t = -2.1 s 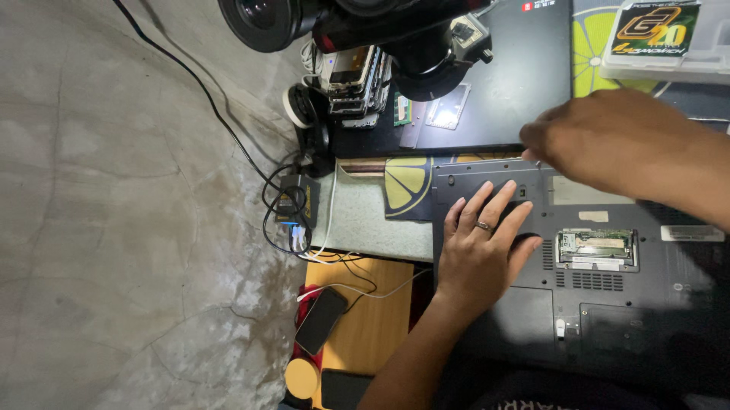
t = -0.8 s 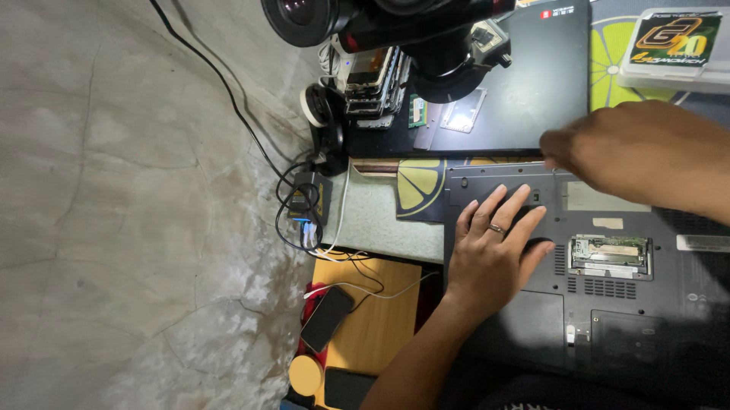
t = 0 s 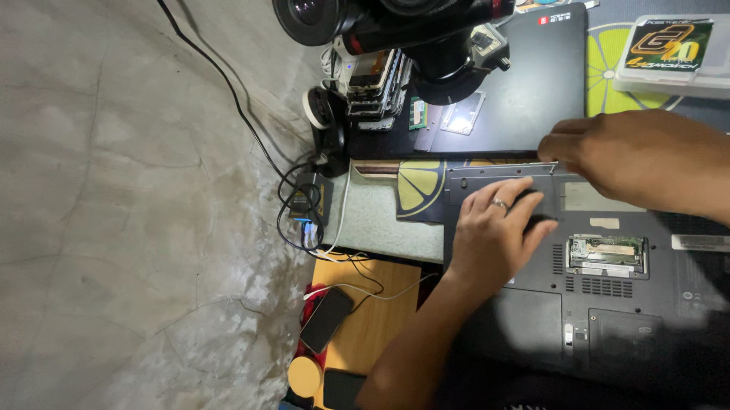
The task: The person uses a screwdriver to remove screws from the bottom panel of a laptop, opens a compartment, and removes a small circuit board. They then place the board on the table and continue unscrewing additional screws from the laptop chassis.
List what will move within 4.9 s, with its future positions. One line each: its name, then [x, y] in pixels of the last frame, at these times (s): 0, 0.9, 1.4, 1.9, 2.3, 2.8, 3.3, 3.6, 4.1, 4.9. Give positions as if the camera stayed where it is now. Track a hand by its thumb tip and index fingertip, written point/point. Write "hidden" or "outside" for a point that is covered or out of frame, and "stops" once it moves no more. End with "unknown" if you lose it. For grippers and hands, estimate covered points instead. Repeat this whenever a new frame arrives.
silver precision screwdriver with red cap: [553, 163] [627, 159] [604, 173] [594, 190] [590, 207] [588, 215] [610, 171] [566, 156] [532, 163] [512, 162]
left hand: [551, 227]/[536, 196] [544, 202]/[535, 175] [548, 196]/[518, 153] [553, 195]/[543, 171] [538, 188]/[532, 183] [420, 137]/[416, 128] [531, 212]/[504, 165] [533, 214]/[495, 160] stops
right hand: [563, 173]/[561, 157] [620, 166]/[614, 162] [610, 179]/[603, 178] [604, 198]/[600, 184] [597, 213]/[591, 200] [602, 222]/[597, 209] [611, 181]/[604, 166] [547, 173]/[550, 152] [528, 173]/[533, 152] [528, 168]/[529, 155]

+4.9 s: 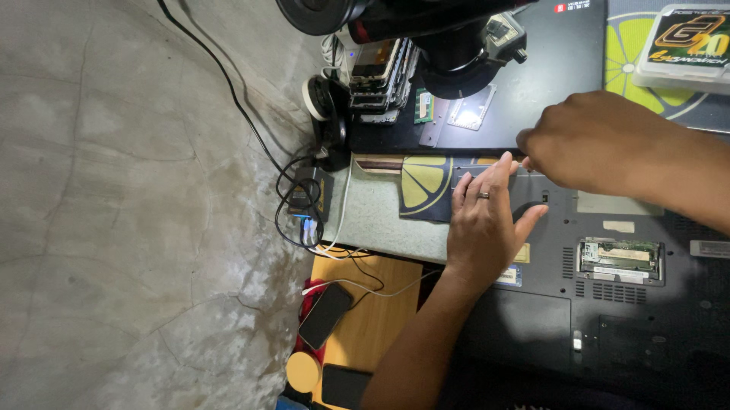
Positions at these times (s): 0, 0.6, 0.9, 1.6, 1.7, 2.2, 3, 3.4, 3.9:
silver precision screwdriver with red cap: [525, 161] [523, 160] [513, 170] [516, 166] [515, 164] [512, 166] [545, 160] [607, 230] [579, 272]
left hand: [543, 213]/[505, 157] [538, 196]/[514, 156] [528, 173]/[529, 162] [533, 170]/[531, 156] [532, 170]/[530, 157] [530, 171]/[525, 163] [535, 177]/[528, 140] [542, 230]/[533, 222] [544, 244]/[557, 245]
right hand: [541, 167]/[542, 153] [536, 174]/[546, 156] [541, 164]/[551, 161] [542, 167]/[528, 153] [542, 167]/[530, 152] [544, 164]/[547, 156] [561, 169]/[571, 157] [614, 240]/[599, 226] [598, 291]/[582, 273]

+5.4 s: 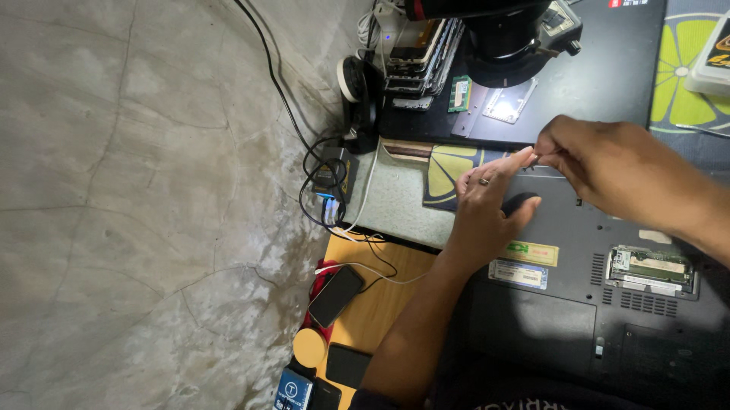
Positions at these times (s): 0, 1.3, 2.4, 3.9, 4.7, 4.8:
silver precision screwdriver with red cap: [538, 157] [513, 162] [509, 166] [514, 166] [515, 166] [509, 165]
left hand: [537, 203]/[527, 152] [522, 167]/[529, 157] [531, 171]/[532, 164] stops
right hand: [542, 160]/[545, 147] [537, 164]/[553, 161] [531, 167]/[536, 166] [538, 158]/[531, 155] [543, 157]/[549, 157] [542, 159]/[556, 161]

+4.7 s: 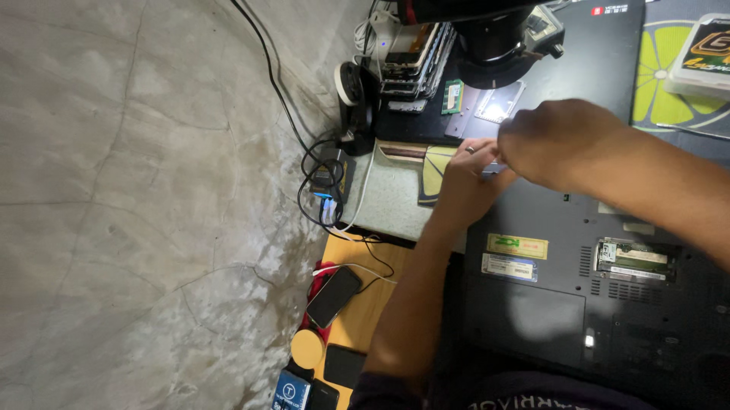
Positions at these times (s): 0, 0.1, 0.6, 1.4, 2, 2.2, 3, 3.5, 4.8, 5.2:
silver precision screwdriver with red cap: [497, 165] [492, 164] [495, 169] [473, 165] [488, 162] [491, 164] [488, 167] [507, 159] hidden [576, 206]
left hand: [517, 169]/[511, 153] [512, 167]/[511, 155] [514, 168]/[514, 157] [498, 160]/[494, 146] [514, 168]/[507, 146] [516, 167]/[515, 152] [497, 172]/[498, 167] [510, 187]/[504, 160] [502, 189]/[493, 187] [447, 153]/[444, 149]
right hand: [522, 156]/[528, 156] [521, 157]/[535, 159] [527, 162]/[531, 159] [504, 161]/[499, 160] [519, 156]/[521, 160] [511, 153]/[514, 154] [513, 160]/[513, 158] [519, 158]/[510, 153] [625, 210]/[631, 186] [581, 213]/[583, 202]

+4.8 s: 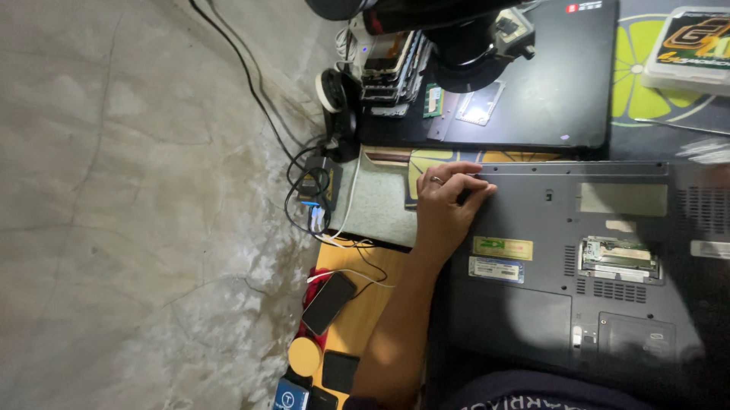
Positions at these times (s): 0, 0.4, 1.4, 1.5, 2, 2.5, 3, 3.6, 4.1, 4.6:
silver precision screwdriver with red cap: hidden [565, 201] [517, 163] [492, 155] [463, 159] hidden hidden hidden hidden [446, 173]
left hand: [491, 187]/[482, 186] [435, 154]/[432, 149] [470, 174]/[459, 157] [469, 175]/[460, 156] [469, 178]/[460, 154] [468, 178]/[456, 158] [460, 164]/[465, 154] [462, 158]/[457, 152] [463, 159]/[462, 149] [463, 164]/[459, 160]
right hand: [613, 203]/[617, 178] [571, 208]/[572, 196] [520, 174]/[520, 163] [500, 167]/[498, 157] [467, 154]/[460, 141] [465, 159]/[463, 150] [463, 164]/[475, 155] [465, 159]/[469, 152] [475, 157]/[471, 153] [474, 161]/[479, 157]

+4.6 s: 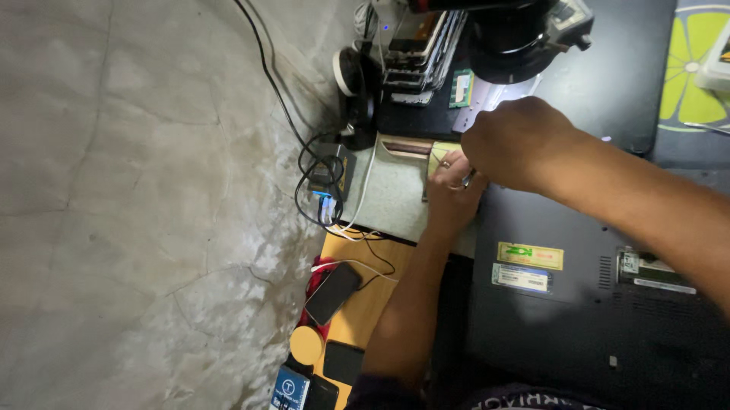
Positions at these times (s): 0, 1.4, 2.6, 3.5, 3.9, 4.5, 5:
silver precision screwdriver with red cap: [470, 175] [483, 160] outside outside outside outside [709, 167]
left hand: [489, 167]/[485, 162] [487, 182]/[475, 153] [633, 274]/[626, 272] [609, 251]/[598, 199] [609, 252]/[598, 200] [614, 252]/[605, 201] [711, 191]/outside
right hand: [502, 165]/[507, 161] [507, 165]/[493, 150] [720, 305]/[713, 287] outside outside outside outside

